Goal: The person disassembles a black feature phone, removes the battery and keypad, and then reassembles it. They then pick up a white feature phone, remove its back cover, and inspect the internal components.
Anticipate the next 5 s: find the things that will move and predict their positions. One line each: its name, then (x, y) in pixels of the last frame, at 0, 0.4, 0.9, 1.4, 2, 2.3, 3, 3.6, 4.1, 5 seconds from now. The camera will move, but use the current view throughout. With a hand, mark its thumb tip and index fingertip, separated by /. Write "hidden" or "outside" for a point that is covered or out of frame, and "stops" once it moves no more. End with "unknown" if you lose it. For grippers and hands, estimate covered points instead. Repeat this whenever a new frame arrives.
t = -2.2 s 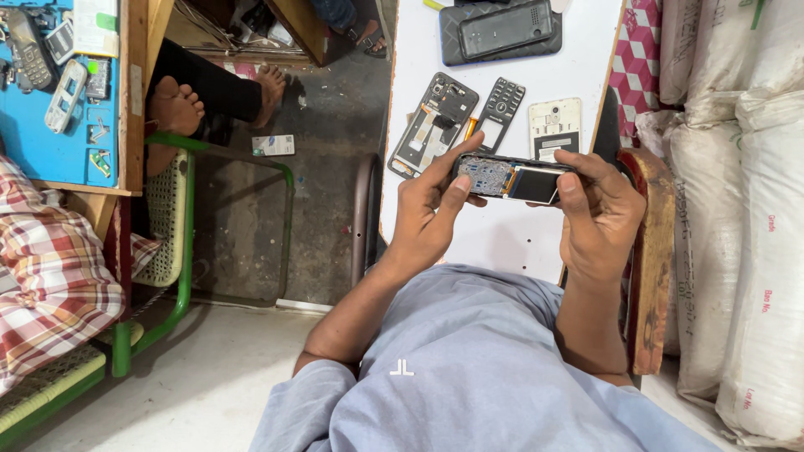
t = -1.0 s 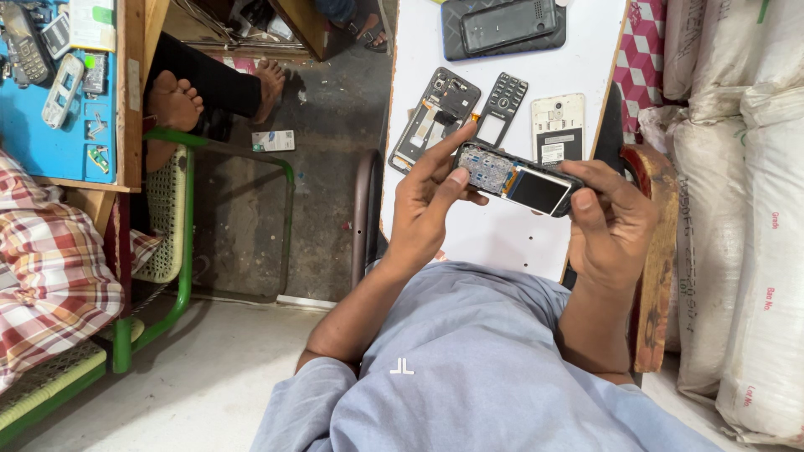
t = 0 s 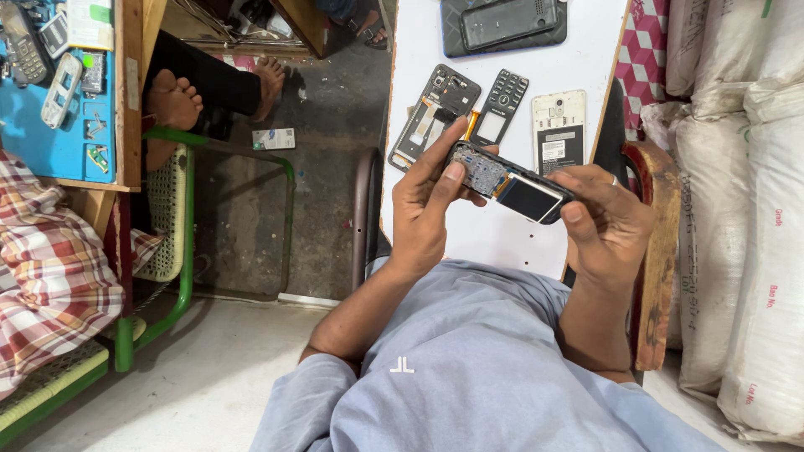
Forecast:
black feature phone body: (509, 183) (510, 188) (494, 186) (501, 187) (496, 178) (473, 189) (559, 175) (552, 170) (556, 170) (550, 176)
black front cover with keypad: (499, 107) (499, 107) (499, 107) (499, 107) (499, 107) (499, 107) (505, 120) (503, 138) (504, 166) (512, 162)
left hand: (454, 168)/(461, 124) (471, 171)/(475, 150) (493, 192)/(489, 162) (501, 196)/(493, 167) (498, 185)/(485, 158) (471, 195)/(456, 179) (508, 189)/(504, 154) (511, 167)/(504, 149) (493, 189)/(492, 161) (531, 178)/(529, 160)
right hand: (568, 208)/(569, 178) (572, 197)/(567, 176) (551, 187)/(546, 152) (540, 190)/(555, 152) (538, 172)/(544, 139) (491, 188)/(486, 181) (580, 157)/(571, 146) (575, 153)/(554, 143) (560, 160)/(550, 145) (554, 164)/(547, 149)

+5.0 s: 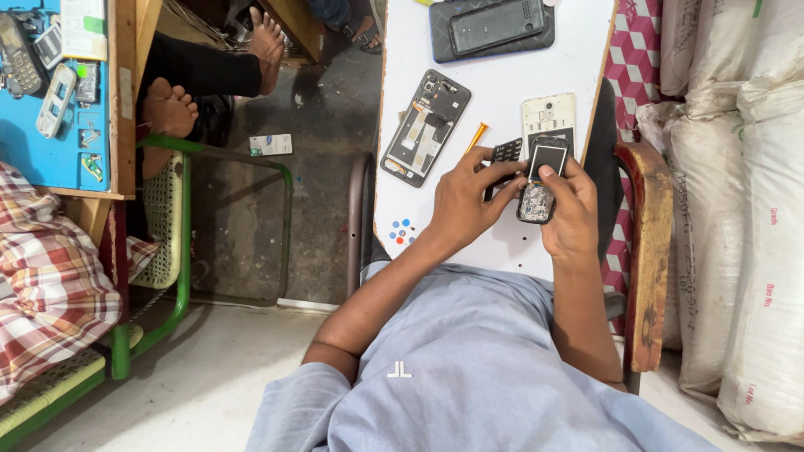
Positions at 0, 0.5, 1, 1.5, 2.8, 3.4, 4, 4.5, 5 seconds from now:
black feature phone body: (543, 181) (544, 180) (551, 176) (551, 177) (537, 184) (517, 183) (512, 190) stops
black front cover with keypad: (501, 168) (505, 174) (510, 185) (477, 183) (463, 168) (471, 190) (508, 191) stops
left hand: (522, 183)/(520, 165) (519, 195)/(523, 182) (517, 206)/(518, 194) (493, 186)/(492, 171) (464, 179)/(462, 146) (473, 174)/(467, 139) (513, 175)/(507, 143) (516, 176)/(511, 140) (505, 170)/(507, 143)
right hand: (546, 168)/(540, 153) (547, 164)/(545, 153) (557, 161)/(552, 149) (528, 181)/(562, 130) (543, 166)/(549, 138) (546, 161)/(523, 141) (549, 158)/(515, 142) (545, 160)/(512, 145) (524, 169)/(513, 148)

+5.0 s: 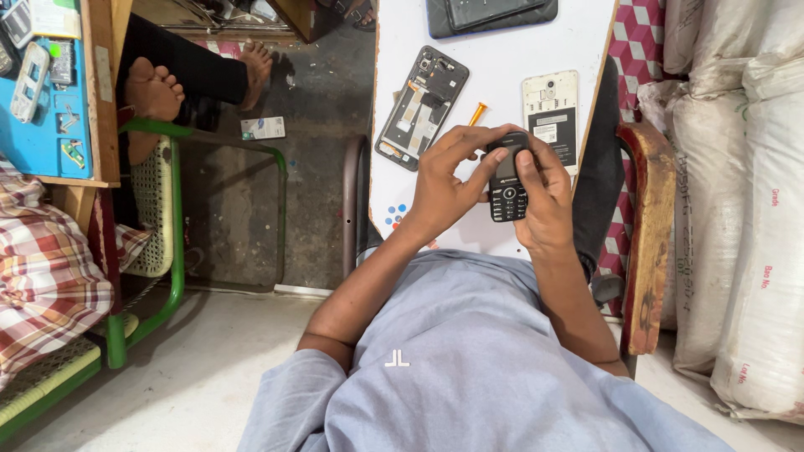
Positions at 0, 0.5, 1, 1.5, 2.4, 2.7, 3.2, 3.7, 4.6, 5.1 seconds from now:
black feature phone body: (509, 178) (506, 170) (517, 181) (515, 163) (514, 171) (510, 162) (518, 173) (502, 176) (501, 180) (495, 187)
black front cover with keypad: (507, 180) (506, 170) (518, 181) (515, 163) (514, 169) (510, 160) (518, 173) (502, 176) (501, 179) (495, 186)
left hand: (505, 153)/(507, 125) (501, 146)/(500, 124) (499, 176)/(508, 137) (496, 173)/(503, 150) (494, 180)/(498, 156) (483, 167)/(489, 144) (506, 200)/(515, 175) (492, 187)/(493, 165) (477, 187)/(481, 168) (472, 196)/(479, 175)
right hand: (524, 152)/(513, 131) (524, 150)/(506, 146) (532, 153)/(509, 156) (521, 174)/(526, 150) (521, 180)/(529, 166) (539, 175)/(541, 157) (551, 146)/(540, 143) (522, 182)/(522, 165) (516, 193)/(528, 166) (524, 200)/(537, 185)

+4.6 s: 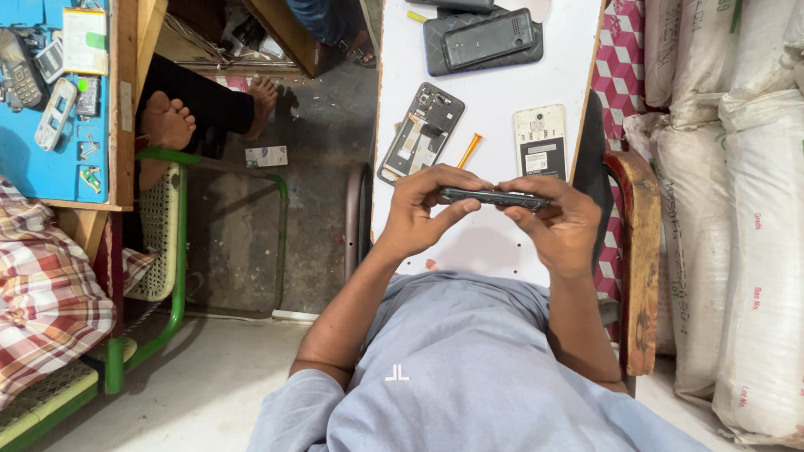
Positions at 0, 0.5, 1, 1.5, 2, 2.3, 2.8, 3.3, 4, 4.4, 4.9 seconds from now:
black feature phone body: (495, 198) (490, 205) (486, 252) (481, 196) (483, 206) (495, 199) (492, 214) (494, 201) (491, 211) (488, 201) (487, 195)
black front cover with keypad: (495, 197) (490, 204) (485, 199) (481, 196) (483, 206) (495, 199) (492, 214) (492, 213) (491, 211) (488, 201) (487, 195)
left hand: (473, 205)/(476, 187) (468, 213)/(474, 193) (483, 264)/(490, 251) (472, 204)/(453, 162) (470, 196)/(471, 196) (474, 192)/(480, 185) (478, 194)/(479, 186) (476, 187)/(475, 168) (472, 209)/(477, 190) (476, 202)/(471, 162) (472, 195)/(469, 167)
right hand: (510, 211)/(520, 185) (517, 217)/(529, 203) (498, 262)/(493, 246) (499, 213)/(502, 184) (509, 209)/(505, 192) (511, 198)/(503, 187) (512, 198)/(483, 220) (497, 201)/(489, 191) (514, 204)/(479, 199) (495, 203)/(487, 179) (505, 194)/(481, 188)

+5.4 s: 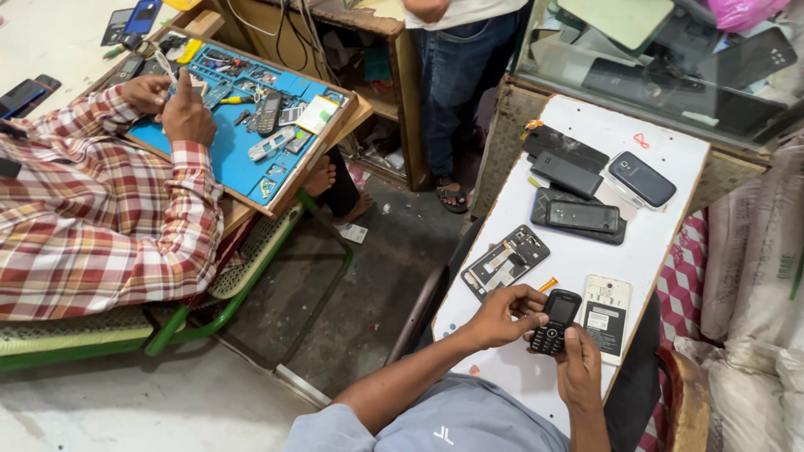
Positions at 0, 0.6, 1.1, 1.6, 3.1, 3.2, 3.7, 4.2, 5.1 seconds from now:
black feature phone body: (554, 323) (559, 314) (557, 315) (553, 318) (554, 313) (555, 313) (552, 315) (555, 316) (629, 277)
black front cover with keypad: (554, 323) (559, 314) (558, 316) (553, 318) (554, 313) (556, 313) (551, 315) (554, 316) (627, 278)
left hand: (544, 320)/(546, 303) (543, 319)/(542, 307) (543, 318)/(544, 308) (542, 323)/(536, 311) (550, 329)/(536, 312) (550, 329)/(537, 313) (541, 322)/(536, 307) (543, 320)/(546, 300) (509, 164)/(511, 170)
right hand: (570, 328)/(549, 316) (573, 326)/(553, 321) (566, 329)/(558, 316) (555, 334)/(553, 319) (556, 330)/(556, 315) (556, 330)/(557, 314) (552, 331)/(552, 317) (553, 331)/(551, 320) (628, 288)/(632, 277)

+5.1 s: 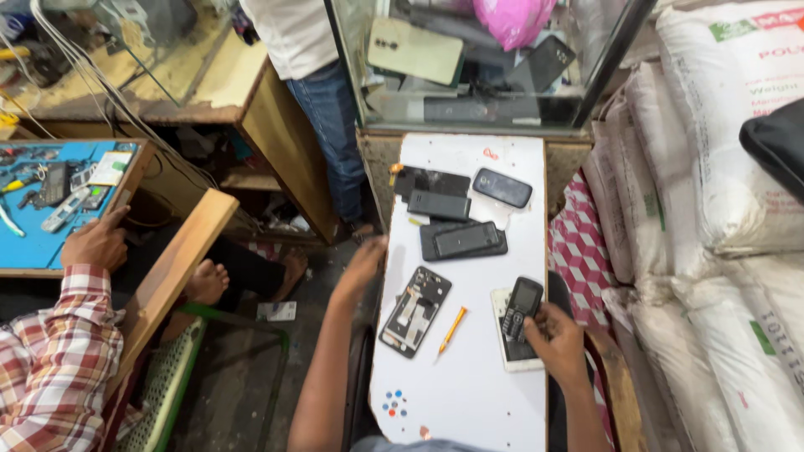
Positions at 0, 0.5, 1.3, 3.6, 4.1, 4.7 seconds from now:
black feature phone body: (520, 310) (517, 278) (483, 166) stops
black front cover with keypad: (520, 310) (517, 278) hidden hidden hidden hidden
left hand: (385, 239)/(391, 239) (390, 263)/(412, 268) (395, 267)/(418, 274) (394, 264)/(386, 269) (395, 268)/(390, 271) (398, 273)/(389, 274)
right hand: (524, 320)/(525, 307) (515, 289)/(523, 277) (484, 177)/(484, 166) outside outside outside

